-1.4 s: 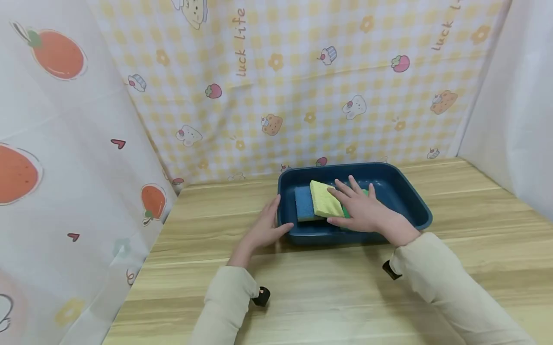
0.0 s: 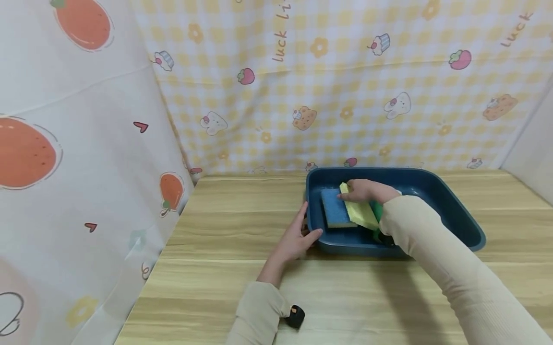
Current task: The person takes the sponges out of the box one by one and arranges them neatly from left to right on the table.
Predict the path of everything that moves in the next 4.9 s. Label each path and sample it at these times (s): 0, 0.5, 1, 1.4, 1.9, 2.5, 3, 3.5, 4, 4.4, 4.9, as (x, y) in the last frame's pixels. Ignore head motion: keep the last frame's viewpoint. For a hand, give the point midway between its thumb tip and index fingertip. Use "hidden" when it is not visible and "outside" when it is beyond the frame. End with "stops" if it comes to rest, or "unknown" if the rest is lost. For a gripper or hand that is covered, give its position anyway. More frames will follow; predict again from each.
pale yellow sponge: (359, 208) (359, 209) (359, 209) (366, 223) (364, 250) (360, 278) (352, 301) (348, 310) stops
right hand: (341, 189) (341, 189) (343, 191) (346, 203) (343, 218) (338, 244) (329, 265) (325, 280) (323, 284) (323, 284) (332, 274)

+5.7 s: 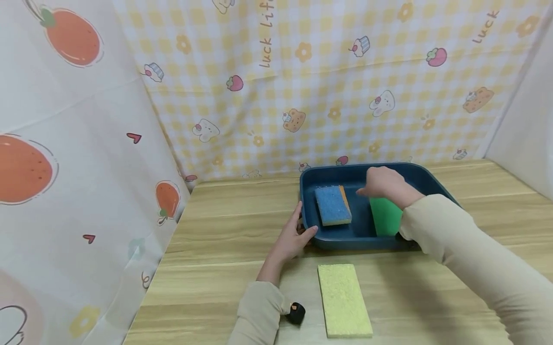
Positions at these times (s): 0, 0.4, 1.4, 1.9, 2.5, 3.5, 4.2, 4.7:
green-topped sponge: (386, 216) (385, 214) (384, 216) (387, 207) (395, 212) (401, 267) (397, 304) (393, 300)
right hand: (363, 194) (369, 195) (368, 200) (372, 191) (378, 191) (379, 242) (370, 277) (367, 276)

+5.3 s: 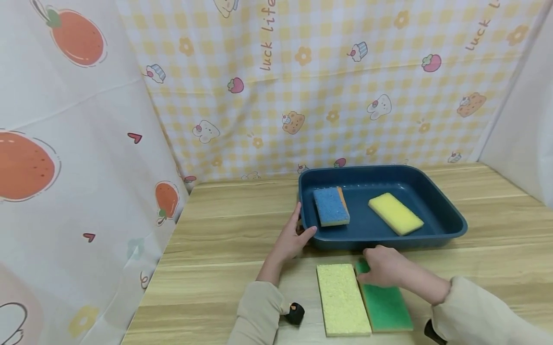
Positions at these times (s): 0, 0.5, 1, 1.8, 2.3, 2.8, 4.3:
right hand: (361, 277) (361, 277) (361, 277) (340, 219) (320, 195) (316, 197) (318, 190)

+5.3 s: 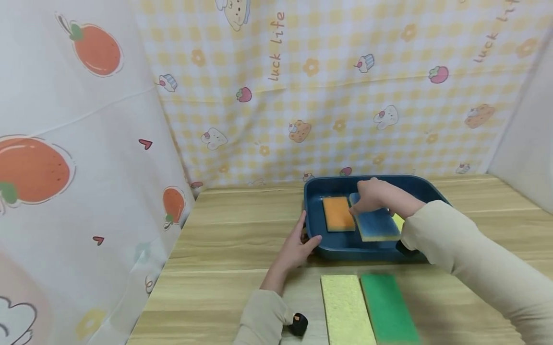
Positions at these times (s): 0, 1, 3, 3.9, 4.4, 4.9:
blue-topped sponge: (374, 218) (428, 265) (431, 309) stops
right hand: (352, 200) (399, 242) (407, 285) (413, 270) (389, 199) (378, 205)

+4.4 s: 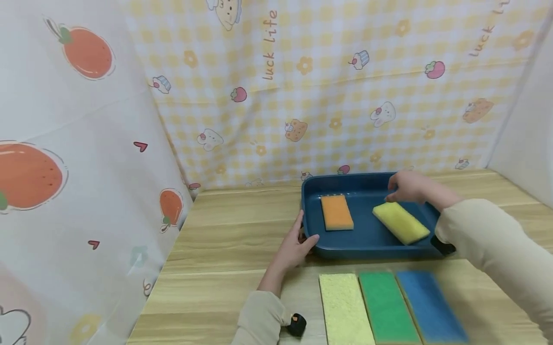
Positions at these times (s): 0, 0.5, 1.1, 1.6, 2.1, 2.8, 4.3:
bright yellow sponge: (401, 222) (396, 221) (397, 219) (397, 218) (413, 210) (447, 231) (490, 305)
right hand: (386, 197) (376, 203) unknown

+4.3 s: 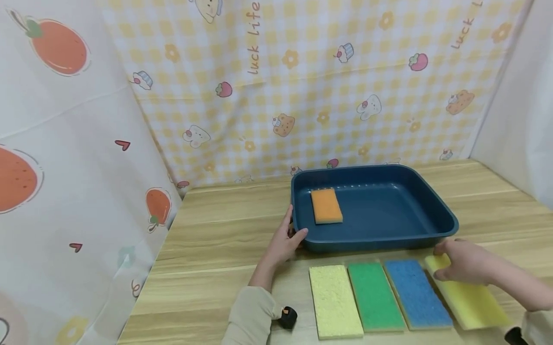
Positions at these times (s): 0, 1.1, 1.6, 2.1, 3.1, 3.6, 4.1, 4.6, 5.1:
bright yellow sponge: (467, 292) (463, 284) (460, 289) (425, 268) stops
orange-topped sponge: (327, 205) (327, 205) (327, 205) (327, 205) (327, 205) (324, 208) (323, 210) (330, 204) (362, 195)
right hand: (435, 266) (431, 269) (431, 269) (431, 265) (331, 188) (316, 191) (313, 202) (318, 193) (339, 182)

